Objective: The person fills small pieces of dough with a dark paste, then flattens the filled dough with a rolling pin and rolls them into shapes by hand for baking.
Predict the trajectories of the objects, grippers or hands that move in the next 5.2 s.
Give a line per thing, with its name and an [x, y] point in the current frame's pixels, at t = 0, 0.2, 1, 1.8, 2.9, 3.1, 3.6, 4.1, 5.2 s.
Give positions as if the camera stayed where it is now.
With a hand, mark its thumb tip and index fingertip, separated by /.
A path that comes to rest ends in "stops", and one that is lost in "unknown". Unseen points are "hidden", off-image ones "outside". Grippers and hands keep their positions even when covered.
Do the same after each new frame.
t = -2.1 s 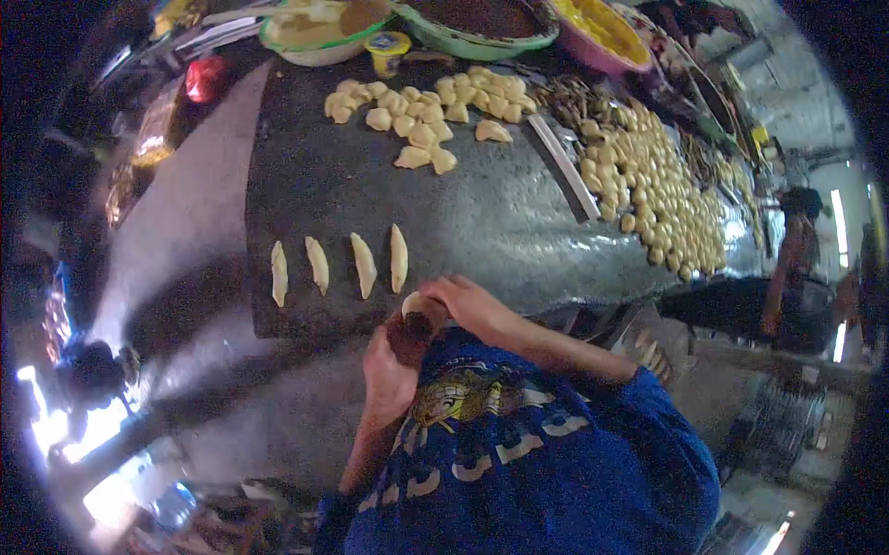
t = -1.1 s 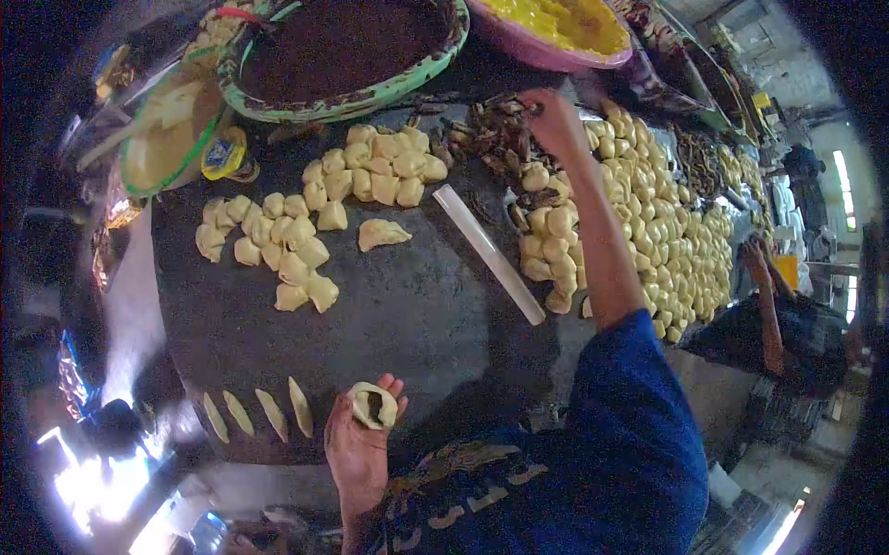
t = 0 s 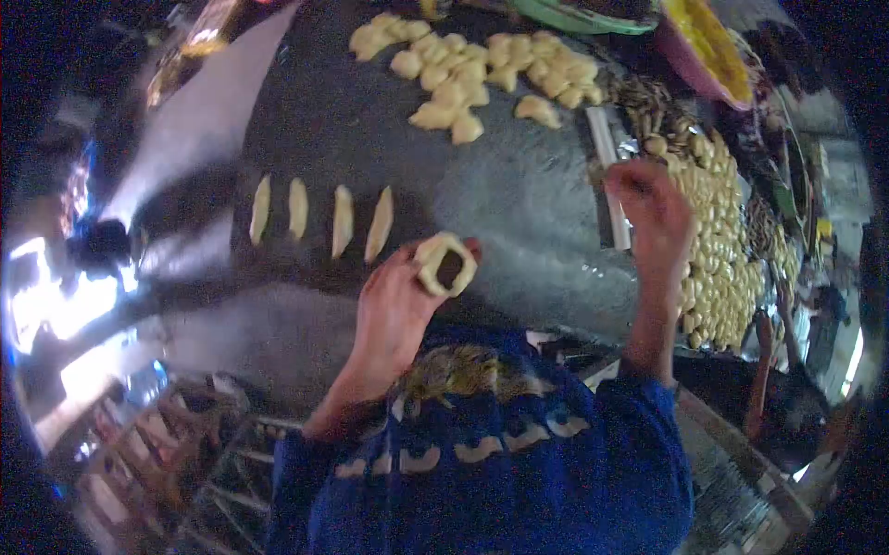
white rolling pin: [608, 169] [608, 169] [608, 169] [608, 169] [582, 174] [491, 278] [496, 264] [508, 235] [495, 279]
piece of dough with dark paste: [444, 265] [425, 285] [364, 356] [500, 283] [502, 270] stops
small brown filling slice: [599, 175] [436, 283] hidden hidden hidden hidden hidden hidden hidden
left hand: [418, 260]/[445, 242] [385, 276]/[416, 261] [359, 368]/[371, 354] [471, 281]/[470, 271] [465, 302]/[466, 266] [459, 310]/[467, 274] [476, 265]/[476, 218] [497, 203]/[489, 154] [461, 280]/[464, 253]
right hand: [613, 177]/[617, 164] [461, 300]/[457, 286] [374, 369]/[381, 348] [537, 297]/[537, 290] [594, 227]/[603, 210] [543, 297]/[539, 274] [526, 276]/[537, 240] [537, 214]/[561, 179] [537, 312]/[541, 282]

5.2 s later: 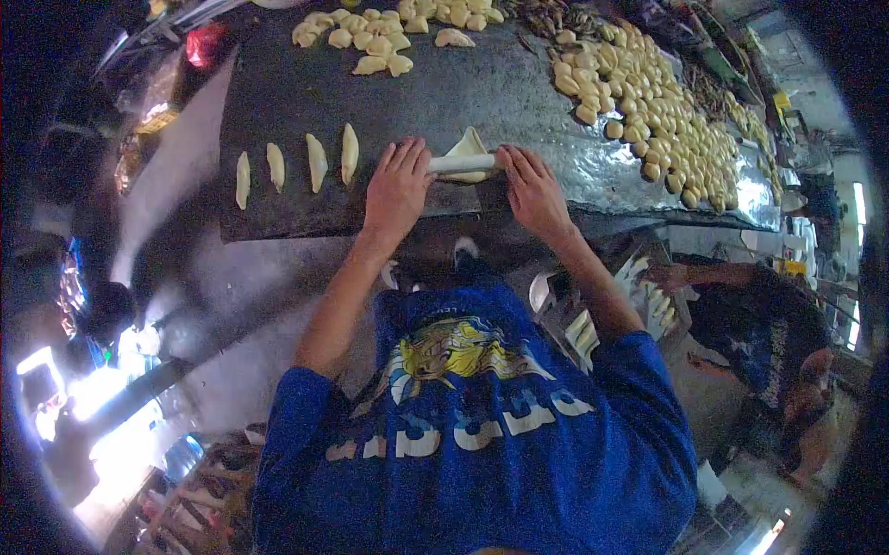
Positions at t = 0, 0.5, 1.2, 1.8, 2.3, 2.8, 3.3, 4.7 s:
white rolling pin: [461, 164] [463, 164] [473, 181] [540, 125] [540, 125] [456, 162] [456, 114] [510, 119]
left hand: [431, 173]/[425, 148] [427, 171]/[422, 143] [425, 194]/[428, 165] [446, 188]/[442, 173] [443, 185]/[443, 157] [424, 176]/[424, 145] [425, 75]/[410, 44] [448, 180]/[445, 141]
right hand: [514, 186]/[502, 149] [511, 173]/[496, 144] [523, 191]/[506, 173] [527, 175]/[519, 153] [555, 145]/[562, 126] [500, 168]/[492, 141] [482, 85]/[491, 59] [552, 165]/[551, 140]

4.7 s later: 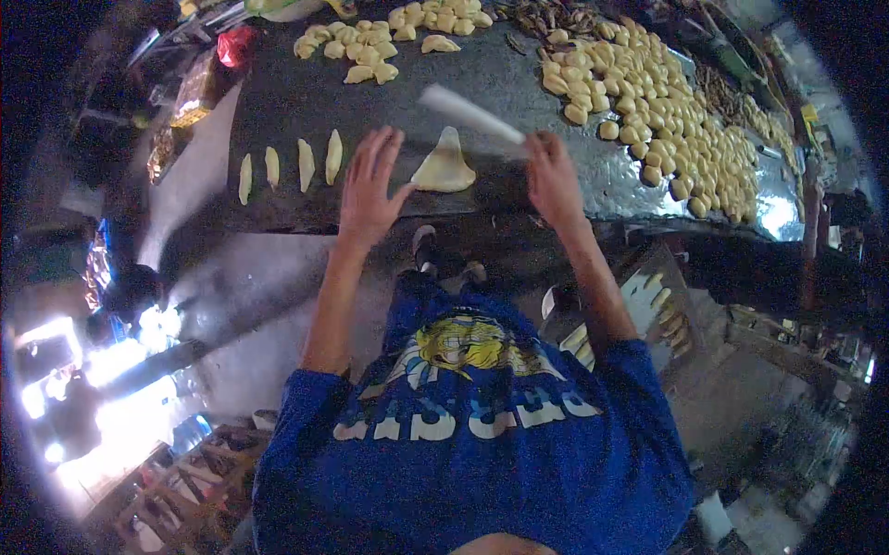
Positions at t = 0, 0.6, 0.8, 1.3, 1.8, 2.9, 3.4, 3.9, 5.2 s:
white rolling pin: [486, 121] [550, 97] stops
piece of dough with dark paste: [444, 165] [444, 164] [446, 159] [447, 116] [437, 110] [253, 121] stops
piece of dough with dark paste: hidden hidden hidden hidden hidden [301, 47] [268, 36] [324, 50] [185, 76]
clump of pale dough pieces: [311, 40] [311, 40] [311, 40] [311, 40] [311, 40] [314, 50] [289, 46] [343, 102] [301, 120]
left hand: [412, 181]/[404, 143] [415, 177]/[406, 157] [411, 149]/[395, 126] [408, 48]/[400, 28] [329, 222]/[309, 203] [182, 186]/[170, 178] [278, 59]/[255, 49] [312, 94]/[318, 78] [189, 75]/[191, 64]
right hand: [530, 166]/[527, 140] [472, 174]/[466, 158] [471, 161]/[472, 141] [497, 69]/[508, 65] [440, 108]/[437, 94] [302, 48]/[299, 40] [272, 28]/[274, 18] [335, 9]/[339, 1] [288, 106]/[283, 92]

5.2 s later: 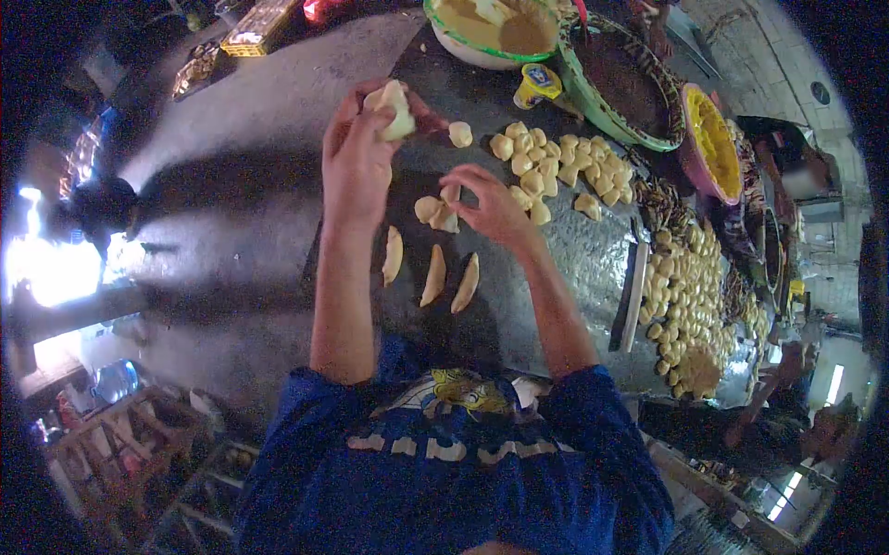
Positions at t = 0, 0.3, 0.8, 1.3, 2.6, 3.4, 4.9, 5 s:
piece of dough with dark paste: [392, 111] [426, 193] [453, 223] [427, 210] [605, 319] [657, 81] [556, 333] [564, 325]
clump of pale dough pieces: [439, 211] [449, 208] [466, 154] [477, 166] stops
left hand: [403, 121]/[408, 96] [435, 211]/[435, 176] [450, 230]/[451, 215] [432, 210]/[429, 189] [614, 336]/[622, 318] [548, 262]/[543, 203] [546, 329]/[548, 322] [550, 322]/[550, 315]
right hand: [449, 204]/[448, 180] [454, 208]/[462, 187] [483, 182]/[497, 161] [512, 208]/[519, 198] [591, 336]/[596, 316] [654, 81]/[651, 78] [574, 334]/[558, 324] [585, 336]/[570, 321]

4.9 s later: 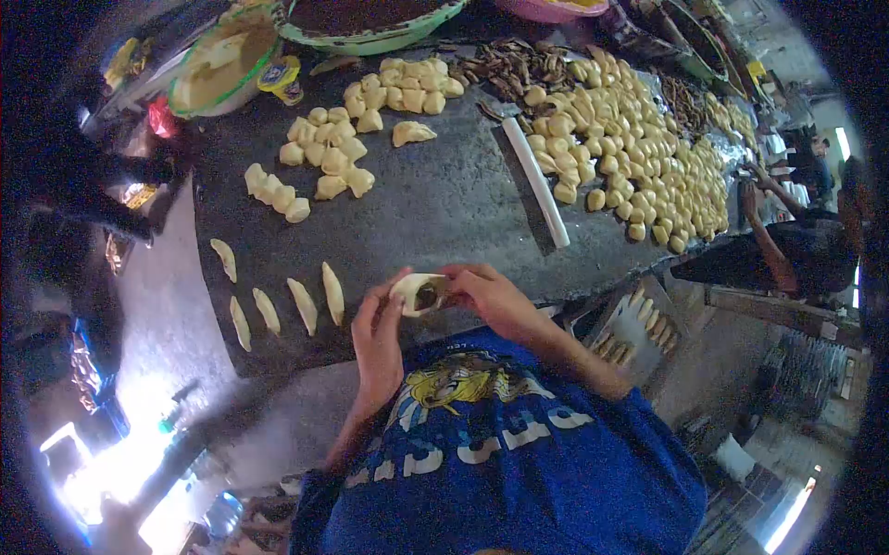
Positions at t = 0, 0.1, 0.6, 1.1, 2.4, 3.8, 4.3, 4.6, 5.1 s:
piece of dough with dark paste: [421, 294] [420, 282] [386, 275] [367, 270] [402, 282] [495, 343] [473, 304] [461, 282] [465, 284]
small brown filling slice: hidden hidden hidden [531, 80] [402, 282] hidden hidden hidden hidden
left hand: [396, 301]/[400, 290] [396, 292]/[398, 282] [357, 275]/[369, 265] [338, 269]/[356, 255] [383, 286]/[390, 270] [498, 343]/[489, 330] [448, 306]/[446, 300] [435, 292]/[431, 284] [449, 319]/[437, 288]
right hand: [444, 282]/[431, 278] [451, 280]/[435, 270] [550, 111]/[543, 100] [533, 84]/[531, 76] [434, 282]/[412, 278] [520, 339]/[512, 327] [507, 297]/[505, 282] [499, 280]/[501, 273] [507, 290]/[503, 266]

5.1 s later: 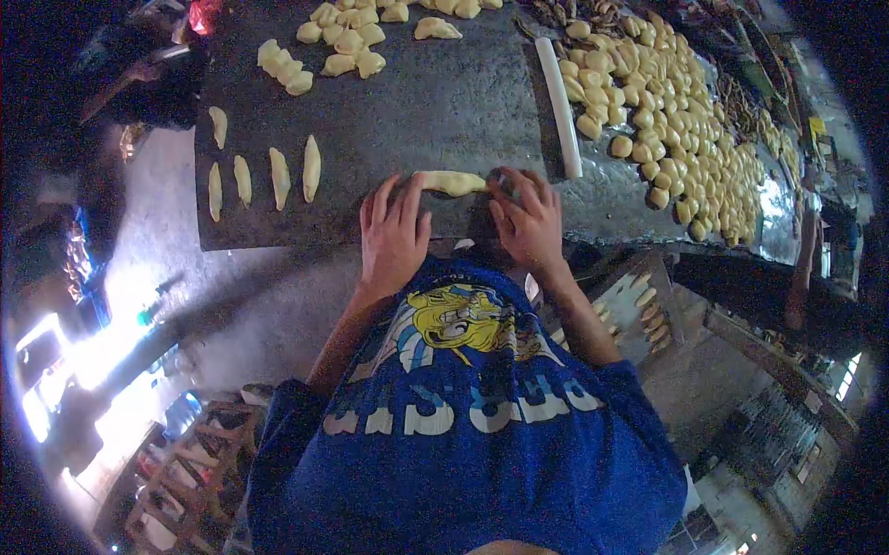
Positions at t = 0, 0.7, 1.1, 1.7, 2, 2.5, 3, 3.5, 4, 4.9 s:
white rolling pin: [560, 107] [437, 186] [444, 168] [454, 124] [440, 173] [448, 151] [449, 144] [442, 179] [445, 170] [440, 190]
left hand: [426, 217]/[419, 175] [405, 216]/[399, 174] [418, 173]/[406, 126] [427, 95]/[420, 62] [405, 184]/[410, 156] [420, 123]/[405, 81] [418, 109]/[398, 66] [408, 198]/[401, 163] [411, 191]/[408, 159] [403, 210]/[403, 184]
right hand: [500, 202]/[500, 170] [496, 205]/[479, 173] [480, 168]/[487, 129] [484, 100]/[484, 62] [497, 181]/[479, 149] [473, 122]/[494, 87] [502, 161]/[492, 136] [498, 218]/[494, 177] [505, 193]/[495, 158] [510, 207]/[493, 175]

